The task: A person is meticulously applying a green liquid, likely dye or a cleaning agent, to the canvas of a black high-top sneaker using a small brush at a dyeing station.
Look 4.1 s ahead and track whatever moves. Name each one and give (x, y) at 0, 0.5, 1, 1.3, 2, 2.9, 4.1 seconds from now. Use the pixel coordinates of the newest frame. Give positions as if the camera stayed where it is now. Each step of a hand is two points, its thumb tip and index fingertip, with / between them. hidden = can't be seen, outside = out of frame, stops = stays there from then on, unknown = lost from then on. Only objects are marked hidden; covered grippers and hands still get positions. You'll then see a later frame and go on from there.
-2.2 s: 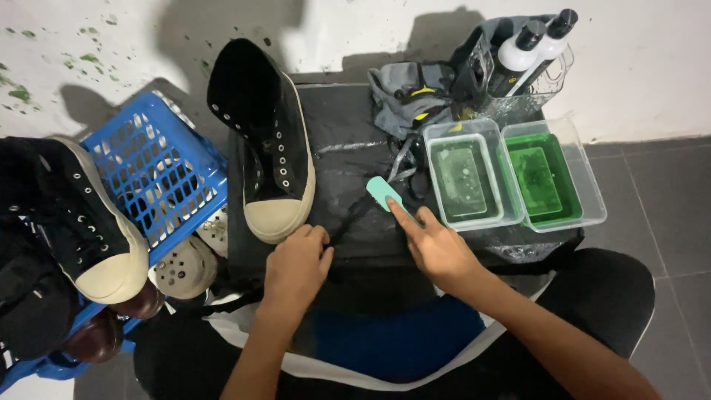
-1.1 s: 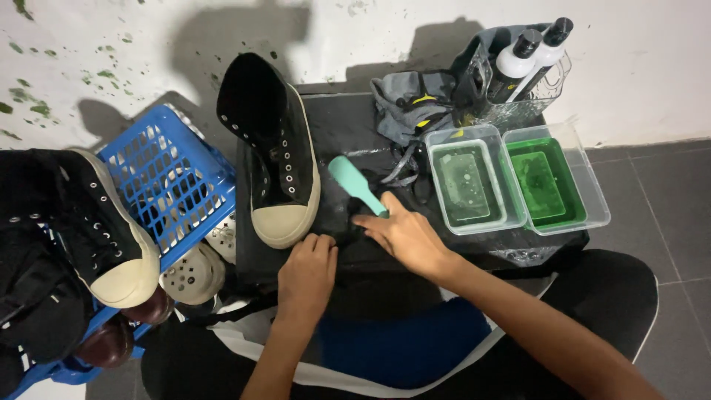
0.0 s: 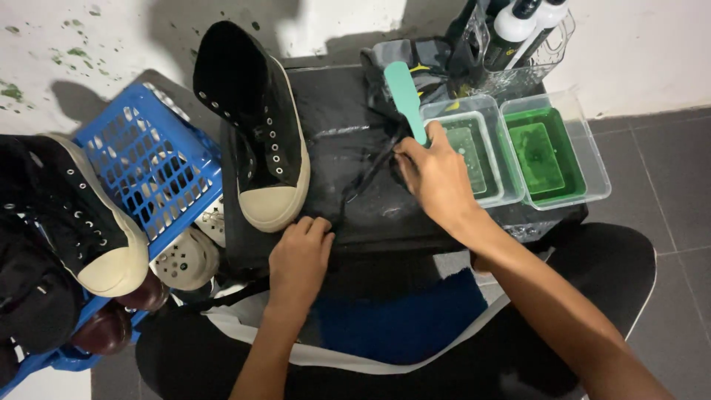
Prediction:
mint green scrub brush: (407, 102) (375, 132) (339, 177) (349, 161) (342, 167) (343, 174) (386, 118)
black shoelace: (362, 181) (357, 198) (348, 221) (348, 209) (348, 209) (351, 210) (350, 190)
left hand: (332, 237)/(327, 231) (322, 223)/(322, 222) (338, 224)/(339, 221) (336, 221)/(340, 220) (354, 231)/(352, 226) (345, 230)/(347, 221) (341, 230)/(340, 223)
right hand: (402, 158)/(400, 155) (383, 189)/(376, 189) (360, 236)/(357, 234) (361, 219)/(361, 217) (359, 214)/(347, 209) (362, 213)/(367, 215) (397, 173)/(393, 172)

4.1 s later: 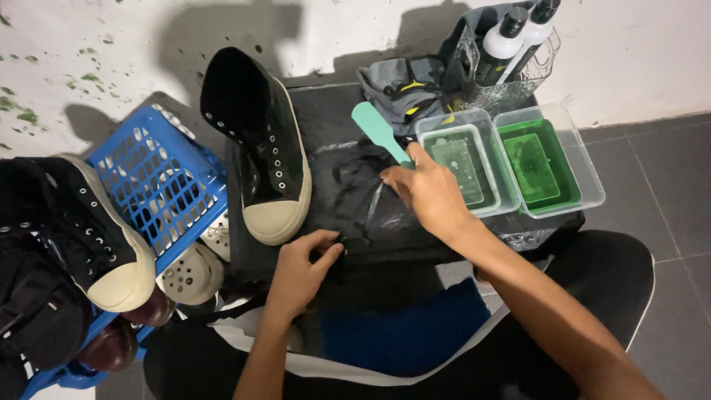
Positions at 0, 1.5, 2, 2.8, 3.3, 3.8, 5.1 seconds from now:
mint green scrub brush: (381, 133) (370, 146) (368, 129) (351, 134) (365, 117) (361, 132) (413, 159)
black shoelace: (349, 202) (339, 218) (334, 218) (357, 192) (365, 180) (366, 185) (373, 175)
left hand: (340, 241)/(339, 234) (290, 297)/(291, 298) (290, 303)/(291, 302) (365, 219)/(338, 185) (361, 202)/(354, 197) (352, 204)/(356, 194) (346, 222)/(360, 204)
right hand: (394, 185)/(390, 185) (381, 193)/(369, 171) (387, 172)/(385, 169) (370, 178)/(370, 177) (385, 158)/(387, 159) (373, 185)/(363, 172) (434, 185)/(413, 164)

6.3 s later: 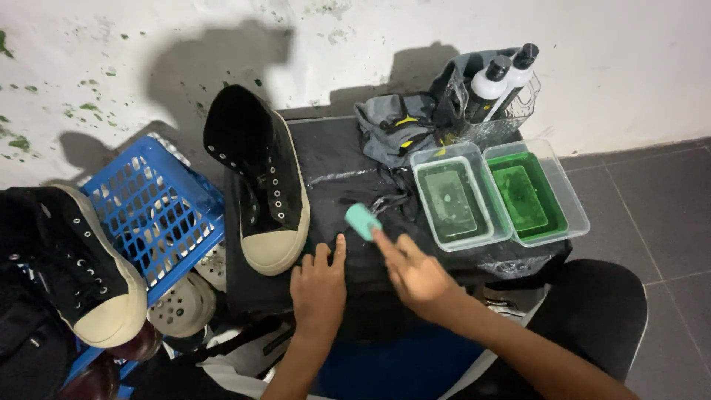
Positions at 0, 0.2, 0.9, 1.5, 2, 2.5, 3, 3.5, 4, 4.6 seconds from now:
mint green scrub brush: (368, 226) (382, 215) (384, 191) (371, 203) (371, 208) (375, 202) (379, 194) (388, 173) (371, 198) (387, 177)
black shoelace: (377, 207) (363, 223) (361, 214) (363, 218) (360, 225) (357, 220) (356, 215) (357, 206) (355, 219) (362, 208)
right hand: (390, 266)/(375, 229) (400, 256)/(389, 217) (424, 196)/(393, 185) (411, 208)/(379, 195) (400, 208)/(377, 198) (401, 202)/(381, 193) (400, 197)/(384, 180) (421, 174)/(399, 160) (396, 202)/(376, 181) (414, 182)/(397, 162)

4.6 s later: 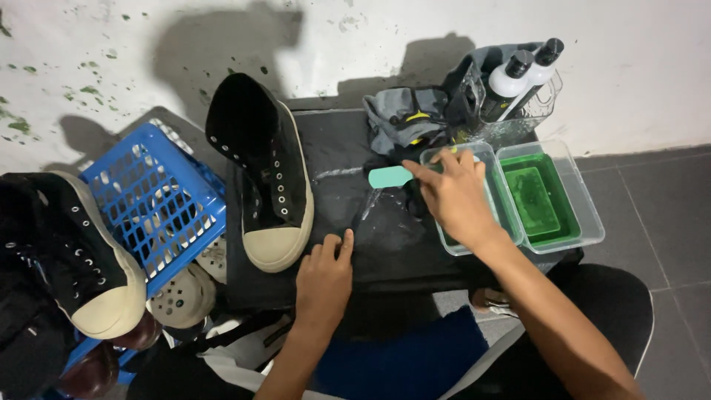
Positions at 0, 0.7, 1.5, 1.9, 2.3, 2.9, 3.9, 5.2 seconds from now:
mint green scrub brush: (396, 176) (388, 184) (379, 196) (387, 188) (389, 193) (391, 191) (393, 189) (388, 194)
left hand: (341, 258)/(350, 233) (338, 258)/(348, 233) (328, 263)/(347, 233) (334, 258)/(348, 237) (335, 253)/(346, 236) (334, 240)/(338, 228) (322, 245)/(347, 218) (350, 250)/(350, 226)
right hand: (423, 182)/(407, 161) (414, 187)/(398, 174) (404, 197)/(388, 185) (415, 188)/(404, 186) (416, 197)/(410, 199) (414, 192)/(401, 189) (421, 192)/(403, 184) (415, 194)/(395, 181)

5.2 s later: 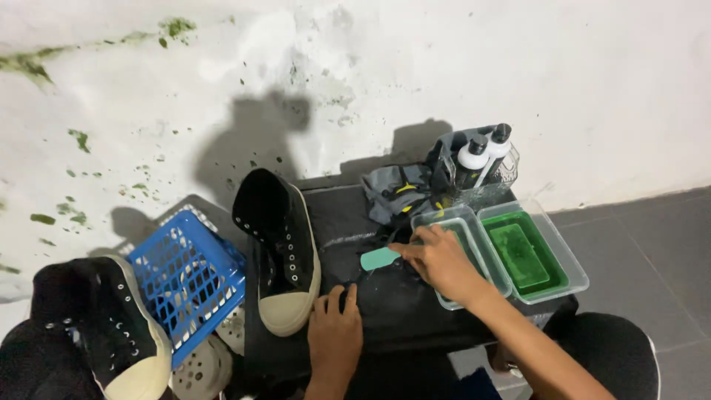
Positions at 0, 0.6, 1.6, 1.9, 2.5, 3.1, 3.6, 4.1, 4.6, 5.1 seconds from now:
right hand: (408, 255)/(390, 245) (399, 261)/(383, 245) (410, 254)/(391, 246) (413, 247)/(398, 235) (403, 263)/(394, 256) (402, 259)/(398, 263) (405, 249)/(403, 245) (404, 255)/(399, 250) (406, 250)/(404, 244) (408, 255)/(395, 256)

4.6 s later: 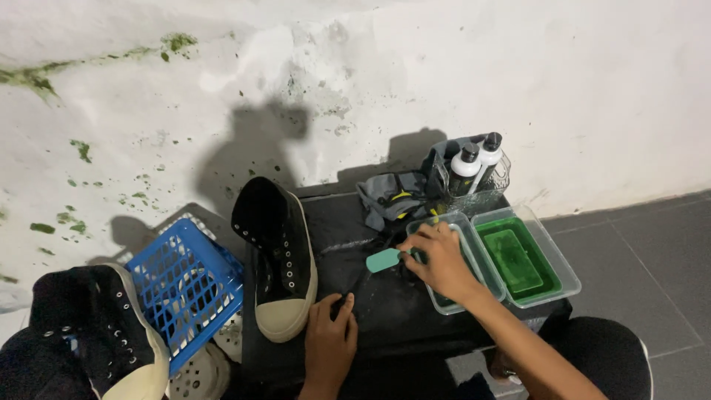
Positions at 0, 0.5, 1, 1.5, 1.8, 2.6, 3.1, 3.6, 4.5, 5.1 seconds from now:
mint green scrub brush: (388, 259) (379, 266) (384, 263) (378, 269) (379, 271) (384, 262) (379, 266) (382, 262) (379, 269) (407, 243)
right hand: (402, 256)/(400, 251) (404, 262)/(391, 263) (406, 256)/(394, 255) (398, 264)/(386, 259) (399, 266)/(388, 262) (402, 258)/(394, 252) (401, 266)/(387, 255) (402, 262)/(390, 250) (394, 265)/(384, 257) (422, 248)/(418, 229)

